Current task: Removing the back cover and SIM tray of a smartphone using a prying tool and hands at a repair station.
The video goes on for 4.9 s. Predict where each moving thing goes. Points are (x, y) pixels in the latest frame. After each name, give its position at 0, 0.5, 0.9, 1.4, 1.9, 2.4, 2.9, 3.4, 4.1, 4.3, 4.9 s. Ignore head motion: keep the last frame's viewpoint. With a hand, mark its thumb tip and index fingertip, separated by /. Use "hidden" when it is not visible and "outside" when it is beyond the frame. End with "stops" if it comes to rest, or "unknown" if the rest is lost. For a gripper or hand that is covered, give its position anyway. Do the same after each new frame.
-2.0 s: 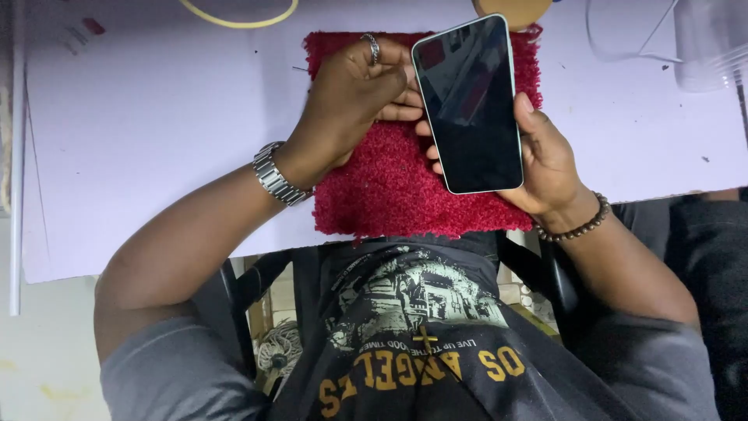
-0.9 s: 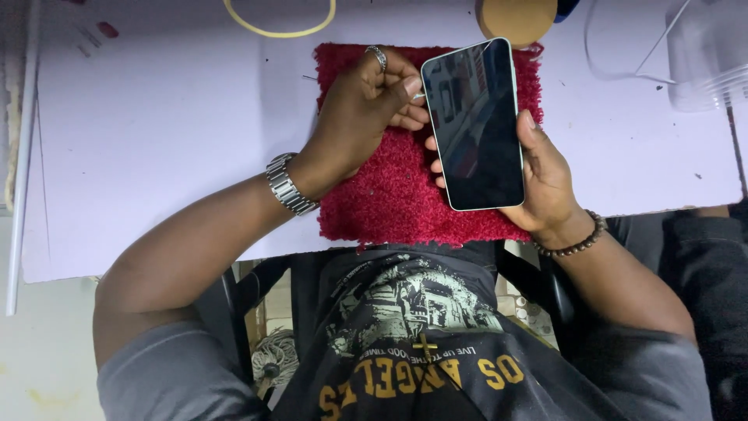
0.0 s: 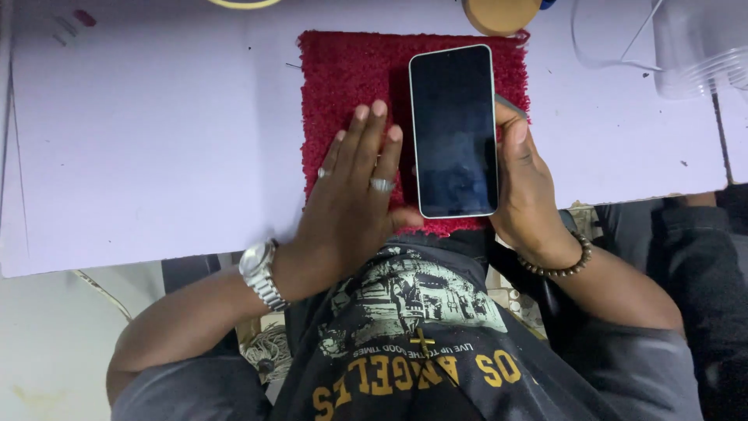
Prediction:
mint green smartphone: (453, 132) (436, 201) (424, 137) (391, 137) (391, 134) (391, 141) (400, 147) (405, 152) (411, 154) (415, 160) (423, 164)
SIM tray: (391, 159) (382, 191) stops
red fuzzy mat: (414, 134) (405, 165) stops
left hand: (424, 220)/(395, 130) (410, 287)/(365, 190) (439, 198)/(387, 116) (419, 170)/(386, 121) (413, 163)/(378, 108) (390, 148)/(367, 111) (391, 157)/(368, 116) (399, 161)/(372, 114) (405, 163)/(379, 121) (382, 154)/(383, 140) (381, 160)/(384, 143)
right hand: (521, 126)/(466, 105) (492, 193)/(449, 173) (464, 188)/(441, 134) (441, 229)/(430, 170) (436, 216)/(423, 169) (430, 223)/(417, 170) (427, 201)/(419, 185) (433, 196)/(432, 144) (439, 170)/(459, 85) (438, 175)/(462, 107) (471, 169)/(479, 123)

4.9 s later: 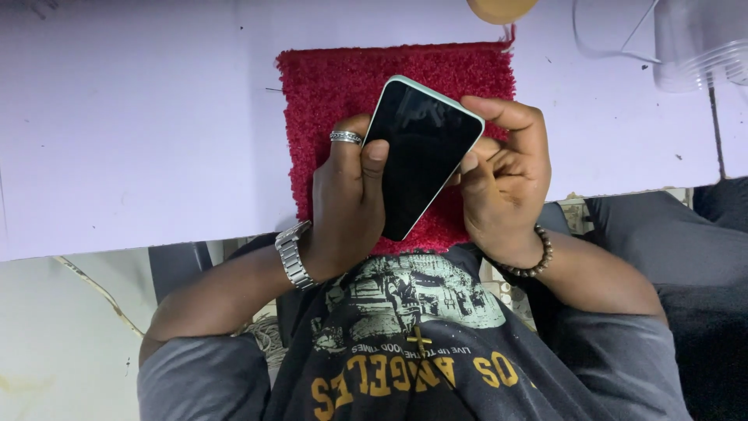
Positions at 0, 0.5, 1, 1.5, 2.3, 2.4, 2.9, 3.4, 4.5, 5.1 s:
mint green smartphone: (418, 153) (420, 169) (406, 147) (416, 147) (409, 148) (402, 135) (387, 100) (395, 121) (393, 114) (396, 106)
left hand: (375, 148)/(378, 132) (376, 151)/(374, 133) (368, 126)/(362, 115) (380, 144)/(368, 127) (375, 120)/(371, 127) (370, 110)/(370, 111) (388, 137)/(246, 28) (408, 164)/(432, 75) (412, 152)/(419, 60) (422, 134)/(414, 51)
right hand: (469, 157)/(476, 110) (482, 133)/(452, 110) (458, 160)/(455, 106) (468, 146)/(461, 114) (468, 124)/(447, 105) (465, 116)/(443, 103) (450, 158)/(442, 133) (473, 130)/(447, 126) (465, 141)/(447, 122) (486, 160)/(456, 103)

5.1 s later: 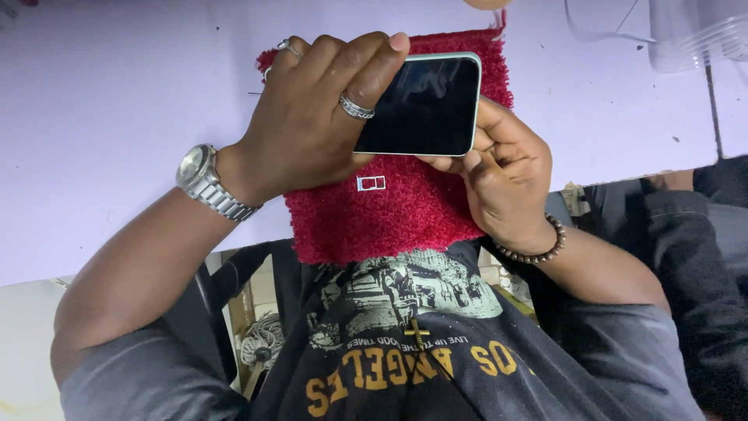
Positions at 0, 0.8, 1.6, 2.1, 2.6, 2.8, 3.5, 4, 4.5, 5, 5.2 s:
mint green smartphone: (383, 105) (383, 117) (404, 79) (401, 69) (395, 80) (399, 83) (361, 71) (297, 147) (300, 150) (369, 175) (383, 164)
left hand: (413, 130)/(399, 47) (396, 89)/(420, 87) (366, 28)/(406, 9) (444, 154)/(369, 34) (422, 166)/(404, 111) (420, 174)/(404, 66) (392, 132)/(414, 105) (408, 225)/(407, 180) (373, 210)/(340, 112) (381, 221)/(389, 167) (387, 211)/(436, 151)
right hand: (478, 163)/(446, 100) (488, 135)/(452, 110) (478, 116)/(454, 100) (436, 152)/(432, 124) (426, 160)/(422, 132) (425, 168)/(423, 134) (408, 146)/(410, 107) (427, 216)/(409, 163) (407, 208)/(410, 169) (411, 203)/(388, 185) (416, 175)/(398, 158)

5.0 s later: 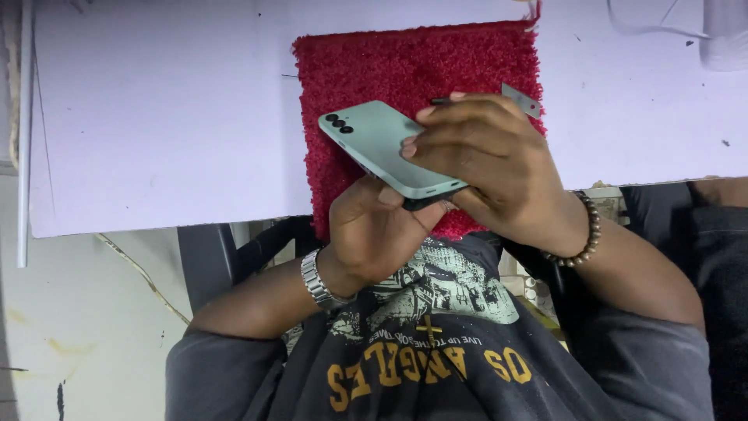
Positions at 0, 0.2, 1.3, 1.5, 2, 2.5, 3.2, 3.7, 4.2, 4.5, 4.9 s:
mint green smartphone: (393, 150) (406, 138) (427, 95) (431, 108) (431, 122) (419, 93) (428, 90) (431, 88) (428, 91) (427, 92) (430, 100)
flat metal prying blade: (521, 99) (521, 99) (521, 99) (521, 99) (521, 99) hidden hidden (485, 66) (482, 72) hidden hidden
left hand: (401, 196)/(413, 143) (406, 180)/(461, 132) (389, 151)/(410, 89) (395, 165)/(412, 107) (393, 166)/(412, 114) (364, 136)/(394, 120) (355, 133)/(401, 115) (370, 129)/(405, 114) (384, 131)/(408, 113) (382, 133)/(402, 115) (391, 139)/(410, 122)
right hand: (431, 178)/(410, 160) (439, 152)/(422, 133) (388, 150)/(444, 26) (400, 162)/(442, 42) (406, 161)/(453, 84) (454, 110)/(466, 57) (599, 17)/(549, 28) (536, 85)/(500, 57) (522, 73)/(492, 72) (514, 82)/(484, 80) (518, 84)/(486, 80)

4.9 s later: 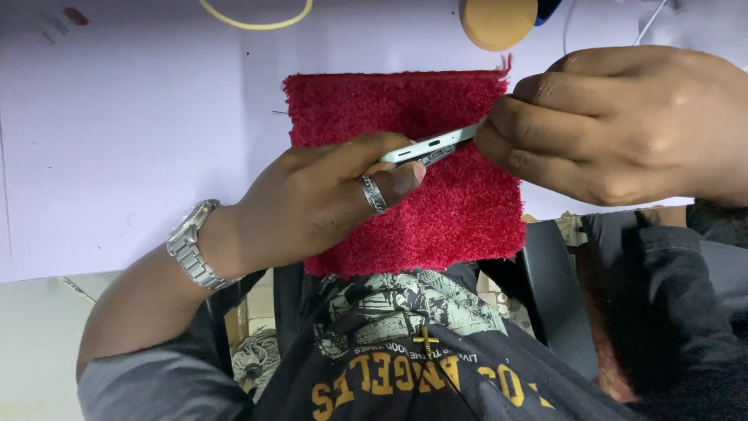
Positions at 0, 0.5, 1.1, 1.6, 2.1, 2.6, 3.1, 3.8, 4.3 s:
mint green smartphone: (432, 145) (428, 134) (432, 144) (437, 160) (423, 140) (379, 118) (469, 182) (486, 102) (489, 94)
flat metal prying blade: hidden hidden (476, 127) (469, 127) (462, 126) (474, 96) (466, 98) hidden hidden
left hand: (394, 178)/(415, 164) (406, 176)/(414, 145) (399, 186)/(414, 171) (415, 201)/(415, 172) (377, 168)/(407, 159) (320, 121)/(343, 106) (348, 180)/(344, 151) (469, 204)/(472, 106) (466, 191)/(488, 80)
right hand: (511, 134)/(482, 129) (511, 113)/(489, 113) (503, 123)/(490, 125) (496, 136)/(491, 146) (501, 112)/(479, 110) (436, 149)/(444, 111) (405, 234)/(480, 87) (492, 156)/(455, 91) (469, 168)/(469, 95)

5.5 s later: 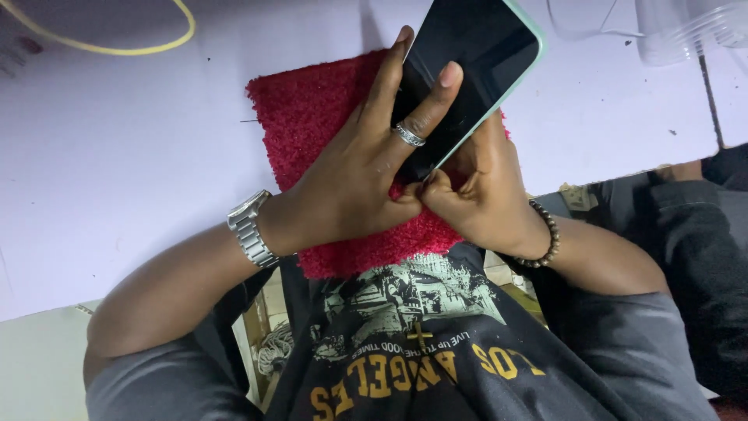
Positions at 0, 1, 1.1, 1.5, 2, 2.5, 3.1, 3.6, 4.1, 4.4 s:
mint green smartphone: (463, 80) (450, 81) (446, 80) (444, 82) (445, 89) (432, 70) (434, 74) (428, 82) (423, 80) (406, 90)
left hand: (432, 176)/(450, 76) (448, 178)/(438, 76) (444, 175)/(429, 78) (437, 170)/(416, 76) (433, 164)/(423, 87) (393, 140)/(420, 61) (426, 138)/(413, 81) (410, 145)/(407, 71) (394, 136)/(405, 66) (419, 137)/(370, 35)
right hand: (438, 172)/(453, 78) (460, 127)/(482, 64) (464, 129)/(477, 64) (477, 115)/(508, 23) (516, 110)/(512, 45) (511, 104)/(509, 20) (491, 105)/(495, 31) (502, 108)/(491, 30) (502, 108)/(484, 46) (473, 135)/(460, 69)

